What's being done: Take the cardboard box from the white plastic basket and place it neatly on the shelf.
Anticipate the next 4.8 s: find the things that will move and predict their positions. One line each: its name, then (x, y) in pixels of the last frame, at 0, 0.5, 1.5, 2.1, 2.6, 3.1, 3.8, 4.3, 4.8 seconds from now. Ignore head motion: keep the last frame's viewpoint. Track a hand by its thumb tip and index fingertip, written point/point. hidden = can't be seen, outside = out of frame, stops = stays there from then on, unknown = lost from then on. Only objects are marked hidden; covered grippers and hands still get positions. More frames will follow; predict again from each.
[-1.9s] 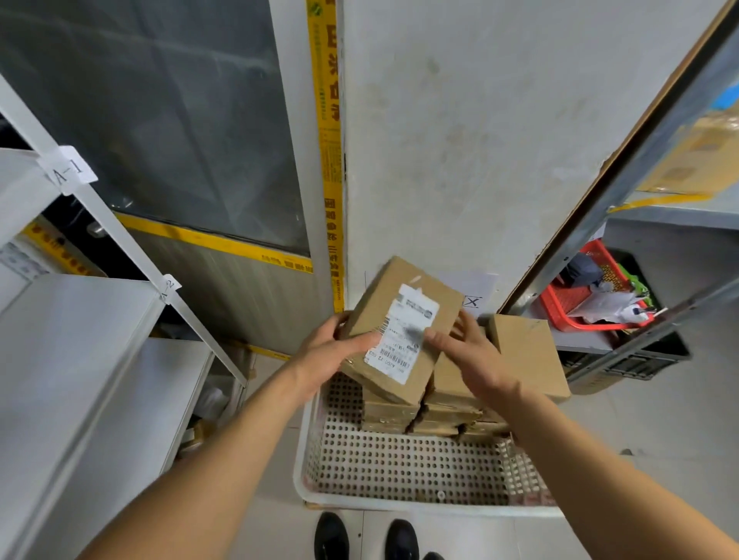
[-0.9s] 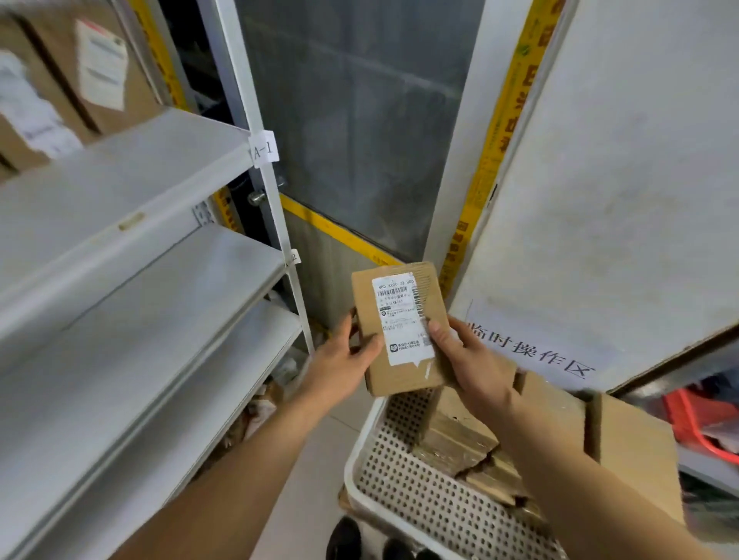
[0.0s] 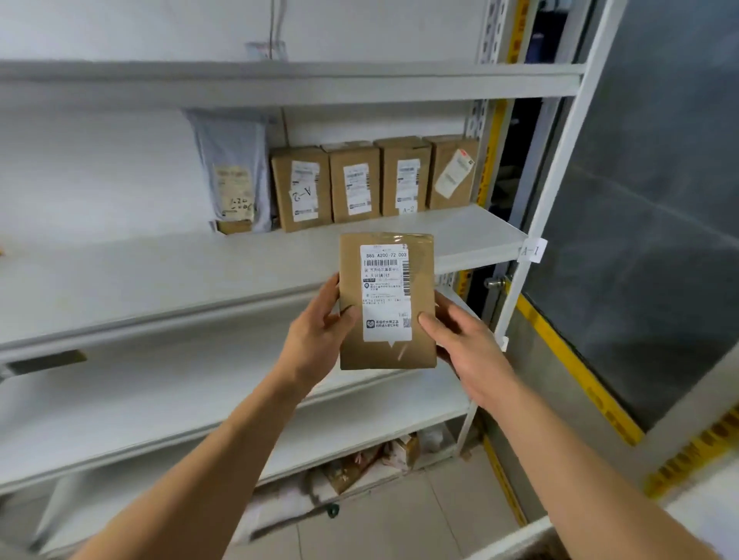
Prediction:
cardboard box with white shipping label: (387, 300) (217, 232) (140, 203) (169, 198) stops
left hand: (353, 310)/(351, 270) (187, 244)/(174, 210) (119, 228)/(100, 190) (147, 218)/(133, 185) (149, 217)/(132, 185) (154, 233)/(145, 229) (295, 254)/(298, 241) (478, 394)/(483, 376) outside
right hand: (423, 316)/(427, 289) (258, 245)/(263, 222) (177, 219)/(185, 201) (203, 218)/(218, 201) (202, 216)/(218, 199) (210, 225)/(211, 219) (341, 263)/(346, 254) (537, 463)/(538, 461) outside

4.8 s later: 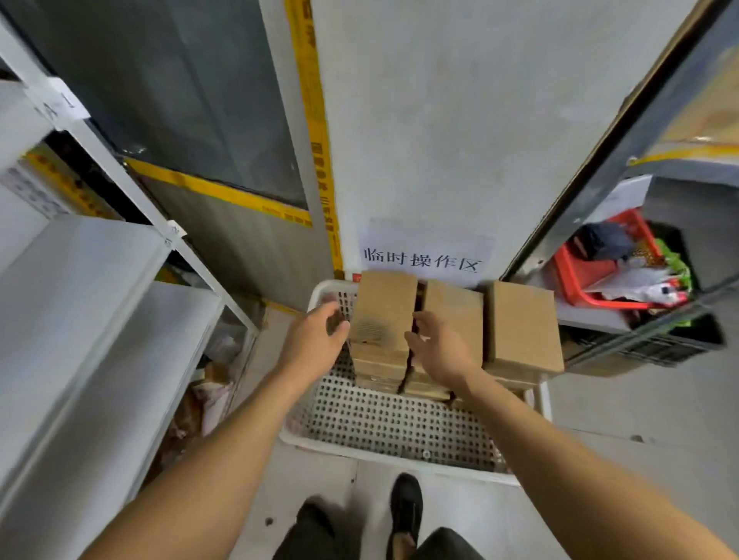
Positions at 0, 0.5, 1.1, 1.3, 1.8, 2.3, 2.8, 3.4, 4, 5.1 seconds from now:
cardboard box marked A-1: (383, 314) (383, 309) (371, 296) (355, 285) (357, 282) (338, 286) (290, 345) (226, 313) outside hidden
left hand: (348, 319)/(339, 301) (367, 299)/(350, 294) (355, 297)/(332, 279) (344, 286)/(315, 275) (344, 301)/(328, 259) (315, 295)/(309, 295) (264, 317)/(281, 297) (170, 315)/(154, 307) outside unknown
right hand: (407, 331)/(415, 312) (391, 316)/(415, 299) (370, 305)/(395, 288) (367, 295)/(386, 272) (355, 283)/(365, 280) (361, 285)/(356, 288) (291, 301)/(298, 270) (244, 298)/(260, 291) outside unknown

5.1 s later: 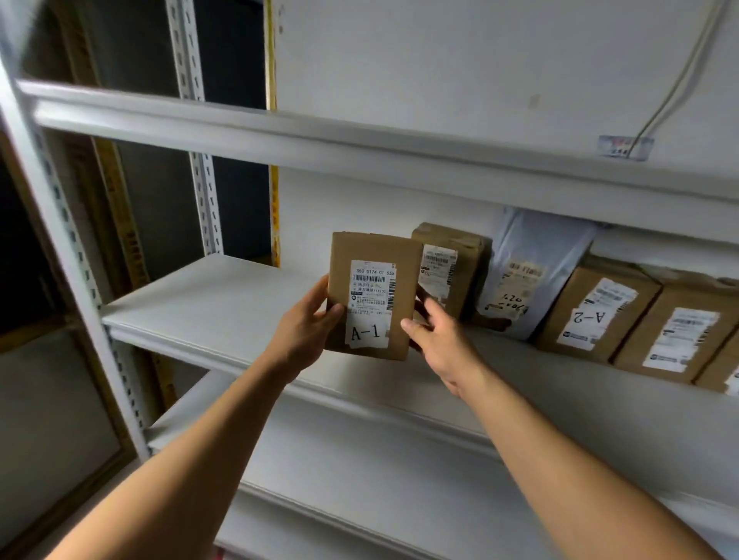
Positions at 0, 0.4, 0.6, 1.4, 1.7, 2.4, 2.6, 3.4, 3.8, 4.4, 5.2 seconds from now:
cardboard box marked A-1: (373, 296) (349, 270) (351, 264) (373, 259) stops
left hand: (339, 300)/(346, 270) (320, 277)/(328, 248) (325, 273)/(331, 243) (348, 273)/(353, 243) (349, 273)/(352, 243) (365, 309)/(365, 317) (413, 336)/(414, 328) outside unknown
right hand: (403, 322)/(401, 294) (374, 295)/(379, 271) (375, 284)/(394, 271) (395, 282)/(412, 271) (393, 281)/(410, 267) (420, 320)/(417, 310) (474, 353)/(470, 341) outside unknown

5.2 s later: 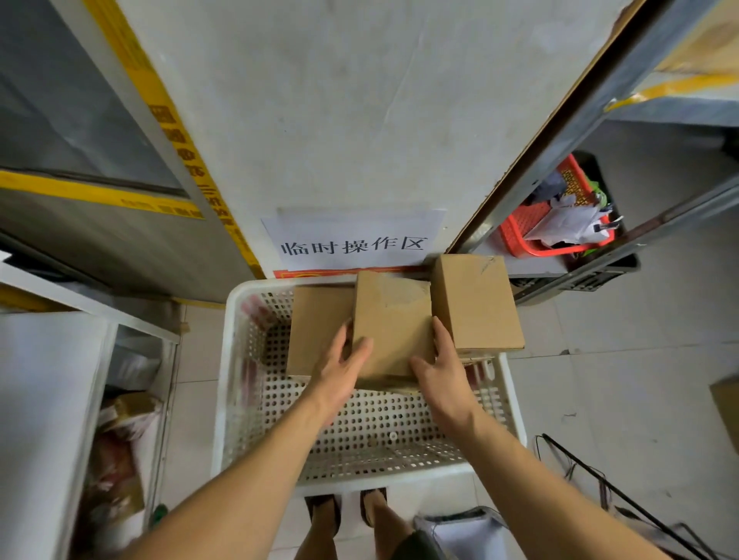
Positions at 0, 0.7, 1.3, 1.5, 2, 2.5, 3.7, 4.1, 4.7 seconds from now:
taped cardboard box with torn label: (393, 328) (369, 326) (353, 334) (347, 331) (324, 413) (310, 330) hidden hidden hidden
left hand: (374, 336)/(347, 317) (392, 390)/(345, 288) (307, 332)/(282, 310) (306, 350)/(318, 340) (280, 386)/(310, 344) (245, 349)/(216, 307) unknown
right hand: (410, 353)/(434, 315) (368, 310)/(356, 309) (392, 323)/(370, 319) (389, 330)/(370, 314) (342, 397)/(297, 331) (343, 327)/(337, 297) unknown

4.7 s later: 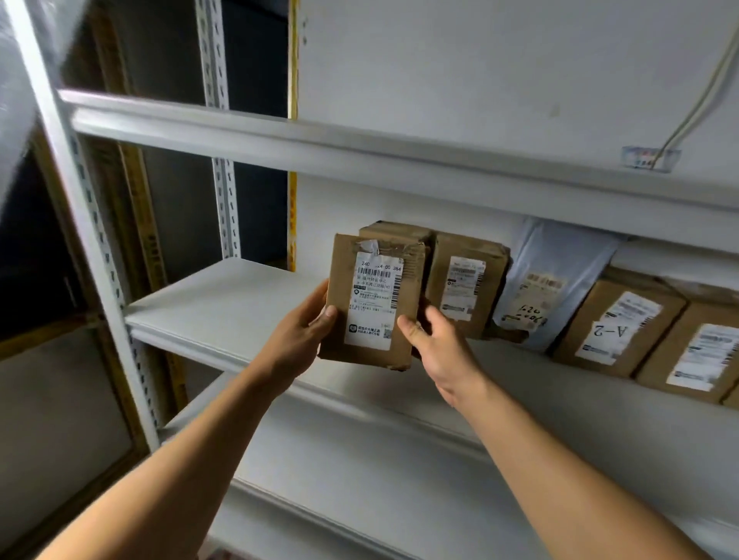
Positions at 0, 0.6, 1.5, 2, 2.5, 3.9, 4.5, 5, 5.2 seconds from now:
taped cardboard box with torn label: (373, 300) (302, 260) (331, 253) stops
left hand: (333, 304)/(343, 276) (270, 265)/(277, 242) (301, 262)/(307, 236) (298, 260)/(304, 238) (303, 280)/(308, 279) outside unknown
right hand: (400, 318)/(398, 305) (320, 282)/(321, 269) (350, 272)/(369, 264) (343, 277)/(362, 263) (351, 294)/(349, 287) unknown

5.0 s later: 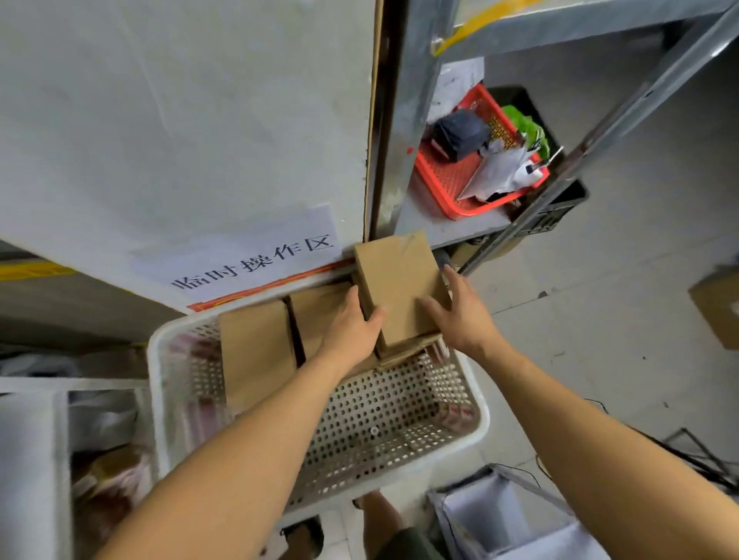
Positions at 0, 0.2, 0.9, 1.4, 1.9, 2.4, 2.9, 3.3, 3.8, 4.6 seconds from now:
cardboard box with tilted shipping label: (401, 290) (399, 289) (328, 322) (223, 383) (125, 406) outside hidden hidden hidden hidden
left hand: (385, 301)/(354, 284) (393, 300)/(369, 294) (316, 362)/(263, 309) (160, 452)/(161, 406) outside/(22, 446) outside unknown
right hand: (421, 299)/(446, 269) (417, 291)/(435, 271) (342, 344)/(372, 308) (162, 453)/(209, 395) (82, 491)/(121, 430) outside unknown

